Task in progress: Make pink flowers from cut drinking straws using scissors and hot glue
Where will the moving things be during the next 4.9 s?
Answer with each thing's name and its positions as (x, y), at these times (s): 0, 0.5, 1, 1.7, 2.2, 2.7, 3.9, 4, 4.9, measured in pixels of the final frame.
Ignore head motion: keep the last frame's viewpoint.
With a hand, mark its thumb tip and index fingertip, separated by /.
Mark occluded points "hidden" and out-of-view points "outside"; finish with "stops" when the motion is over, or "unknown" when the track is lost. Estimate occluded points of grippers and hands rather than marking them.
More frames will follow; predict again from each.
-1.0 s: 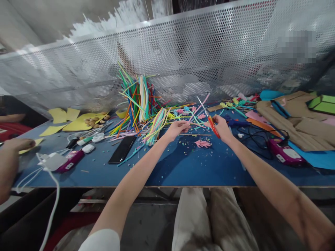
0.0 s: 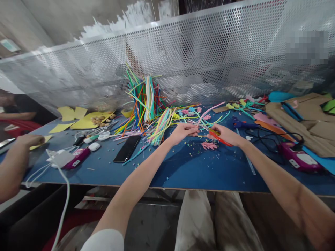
red and yellow scissors: (216, 135) (215, 136) (215, 136) (215, 138) (215, 130) (216, 129) (226, 128) stops
long pink straw: (209, 110) (205, 105) (208, 111) (201, 113) hidden hidden hidden hidden hidden
short pink straw piece: hidden hidden hidden hidden (192, 130) (193, 129) (203, 126) stops
right hand: (208, 139)/(213, 134) (208, 140)/(211, 135) (208, 141)/(210, 136) (209, 138)/(211, 137) (212, 131)/(218, 128) (214, 129)/(219, 127) (203, 133)/(200, 124) (203, 133)/(200, 125) (202, 133)/(202, 127)

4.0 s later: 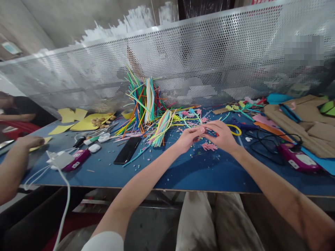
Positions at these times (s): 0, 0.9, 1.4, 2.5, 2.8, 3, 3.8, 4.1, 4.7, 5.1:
short pink straw piece: (203, 128) (202, 129) (204, 125) (202, 131) (203, 131) (203, 132) (201, 134) (201, 136) (203, 132) (202, 132)
left hand: (205, 131)/(205, 131) (205, 131)/(205, 131) (198, 125)/(197, 125) (204, 133)/(204, 134) (204, 132)/(203, 134) (203, 131)/(203, 134) (200, 135)/(201, 137) (201, 137)/(201, 138) (203, 132)/(205, 132) (203, 131)/(204, 133)

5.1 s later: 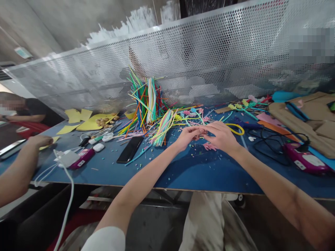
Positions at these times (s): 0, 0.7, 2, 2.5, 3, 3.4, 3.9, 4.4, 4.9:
left hand: (204, 130)/(205, 132) (205, 133)/(205, 133) (205, 131)/(204, 131) (204, 135)/(206, 134) (206, 138)/(205, 138) stops
right hand: (204, 135)/(201, 129) (204, 133)/(202, 130) (206, 131)/(203, 129) (208, 133)/(208, 133) (209, 134)/(210, 135) stops

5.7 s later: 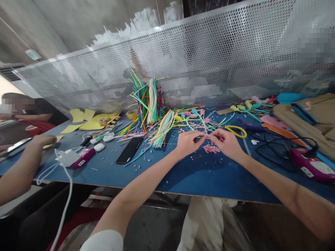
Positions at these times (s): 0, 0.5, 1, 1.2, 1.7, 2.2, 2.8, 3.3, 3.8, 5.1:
left hand: (207, 137)/(205, 137) (208, 138)/(206, 139) (206, 141)/(206, 141) (207, 144)/(207, 144) (208, 140)/(207, 141) (207, 141)/(207, 142) (209, 139)/(206, 144) (209, 142)/(208, 142) (208, 139)/(207, 138) (209, 142)/(207, 143)
right hand: (209, 136)/(211, 139) (209, 137)/(211, 139) (210, 141)/(211, 143) (211, 144)/(212, 145) (211, 140)/(209, 141) (212, 141)/(208, 142) (209, 141)/(208, 139) (211, 139)/(208, 139) (211, 138)/(208, 138) (214, 141)/(208, 141)

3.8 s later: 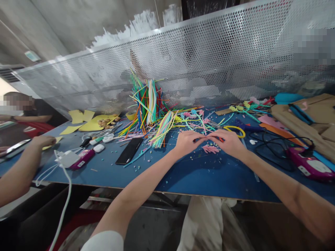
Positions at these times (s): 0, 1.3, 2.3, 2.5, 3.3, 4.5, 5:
left hand: (207, 140)/(206, 138) (207, 142)/(206, 143) (209, 139)/(209, 138) (208, 139)/(208, 138) (205, 133)/(204, 134) (206, 137)/(206, 131) (206, 138)/(207, 136)

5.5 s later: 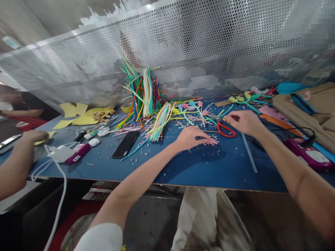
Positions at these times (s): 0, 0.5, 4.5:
short pink straw piece: (206, 139) (207, 148) (207, 148)
pink flower on a stick: (210, 142) (211, 142) (202, 115)
blue hot glue gun: (252, 121) (254, 121) (247, 115)
left hand: (211, 142)/(214, 141) (211, 144)/(215, 144) (192, 119)/(193, 117)
right hand: (226, 119)/(228, 121) (241, 117)/(241, 113) (236, 121)/(246, 122)

